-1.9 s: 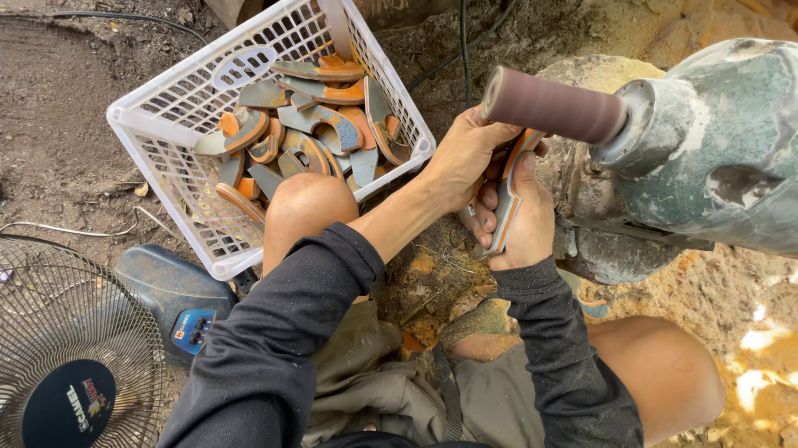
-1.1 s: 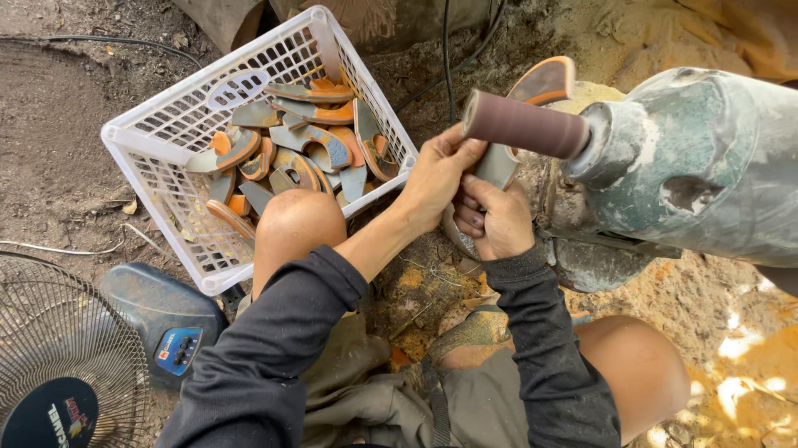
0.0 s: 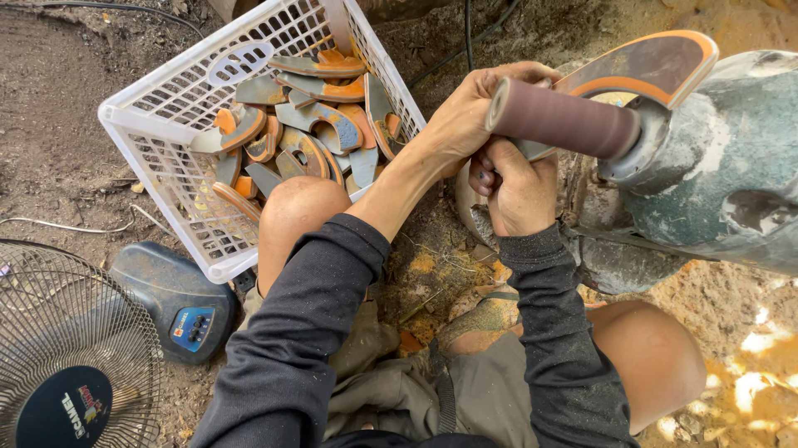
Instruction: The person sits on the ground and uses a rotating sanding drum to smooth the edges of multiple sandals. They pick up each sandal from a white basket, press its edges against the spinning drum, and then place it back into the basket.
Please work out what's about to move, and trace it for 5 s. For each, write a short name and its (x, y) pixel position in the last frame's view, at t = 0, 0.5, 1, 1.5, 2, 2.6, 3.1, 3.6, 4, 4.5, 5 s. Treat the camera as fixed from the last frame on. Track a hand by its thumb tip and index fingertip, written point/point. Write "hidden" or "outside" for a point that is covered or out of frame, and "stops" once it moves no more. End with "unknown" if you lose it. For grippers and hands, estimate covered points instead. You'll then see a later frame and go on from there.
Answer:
curved gray and orange layered workpiece: (580, 85) (577, 88) (531, 156) (538, 154) (544, 152) (546, 157) (519, 160) (507, 164) (525, 175) (535, 193) (543, 157)
left hand: (539, 98)/(558, 82) (537, 105)/(554, 92) (518, 130)/(534, 118) (526, 136)/(536, 126) (535, 126)/(545, 95) (535, 135)/(545, 128) (508, 143)/(522, 126) (463, 116)/(467, 107) (486, 118)/(493, 104) (519, 125)/(535, 100) (544, 96)/(556, 72)
right hand: (493, 140)/(497, 151) (493, 152)/(498, 161) (486, 176)/(491, 178) (530, 175)/(540, 146) (532, 163)/(533, 156) (533, 173)/(534, 163) (491, 188)/(486, 190) (549, 202)/(544, 186) (532, 216)/(521, 196) (512, 202)/(513, 214) (508, 162)/(506, 183)

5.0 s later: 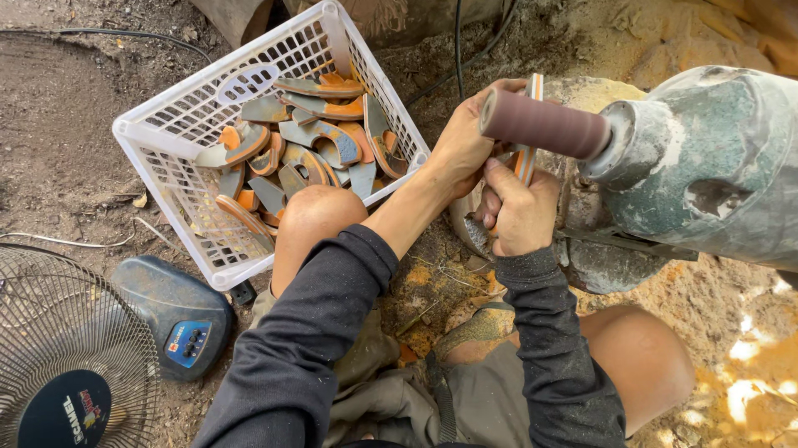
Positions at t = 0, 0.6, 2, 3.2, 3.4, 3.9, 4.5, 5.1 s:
curved gray and orange layered workpiece: (525, 159) (527, 152) (530, 149) (525, 158) (526, 154) (526, 154) (519, 186) (519, 161)
left hand: (522, 106)/(533, 86) (524, 88)/(540, 74) (530, 90)/(541, 73) (524, 105)/(536, 90) (527, 93)/(542, 78) (522, 100)/(538, 87) (518, 142)/(534, 139) (515, 117)/(529, 120)
right hand: (493, 163)/(492, 182) (493, 155)/(493, 173) (500, 150)/(496, 166) (493, 170)/(492, 189) (494, 162)/(493, 180) (494, 166)/(492, 184) (484, 211)/(483, 232) (497, 189)/(507, 208)

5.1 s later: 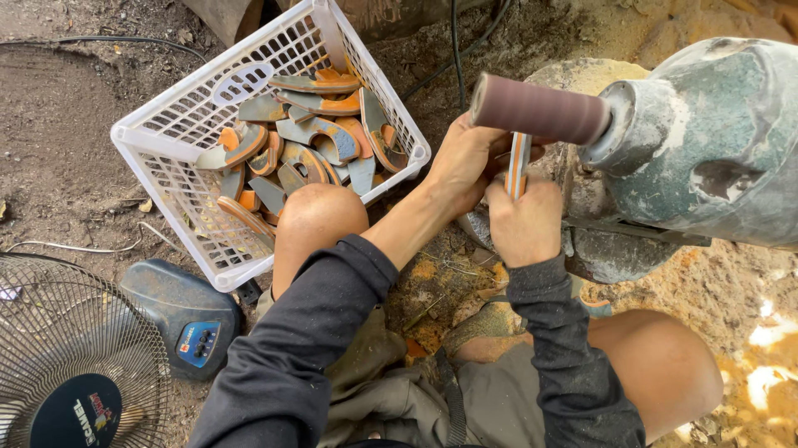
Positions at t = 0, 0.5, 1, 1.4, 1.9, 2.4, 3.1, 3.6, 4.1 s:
curved gray and orange layered workpiece: (519, 157) (528, 146) (520, 188) (522, 152) (521, 173) (507, 205) (519, 162) (526, 139) (513, 178)
left hand: (513, 111)/(529, 114) (520, 83)/(541, 72) (509, 155)/(524, 129) (514, 98)/(522, 76) (509, 123)/(517, 95) (493, 147)/(505, 129) (520, 102)/(526, 104) (524, 79)/(537, 56) (518, 123)/(528, 130)
right hand: (496, 186)/(507, 206) (508, 168)/(515, 187) (485, 218)/(482, 233) (493, 154)/(492, 163) (489, 179)/(487, 188) (525, 183)/(495, 183) (534, 140)/(509, 140) (546, 110)/(513, 116) (529, 156)/(502, 162)

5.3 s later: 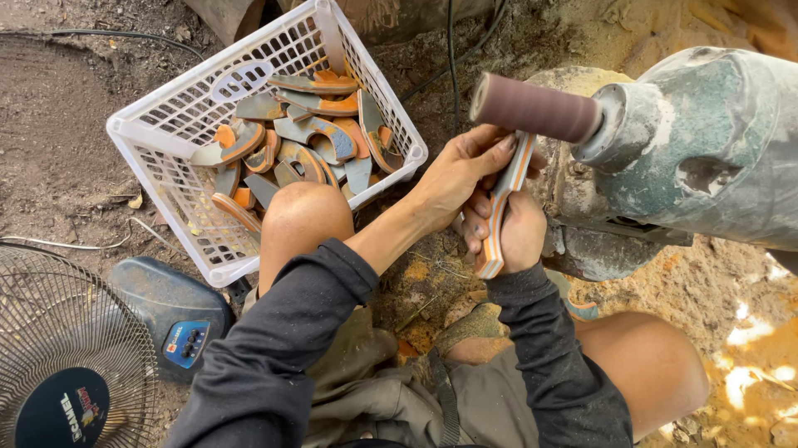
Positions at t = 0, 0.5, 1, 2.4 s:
curved gray and orange layered workpiece: (504, 193) (513, 146) (506, 167) (526, 152)
left hand: (509, 141)/(529, 133) (515, 89)/(530, 71) (510, 118)/(514, 128) (512, 86)/(532, 88)
right hand: (516, 178)/(493, 185) (533, 120)/(504, 128) (520, 149)/(495, 154) (541, 128)/(524, 125)

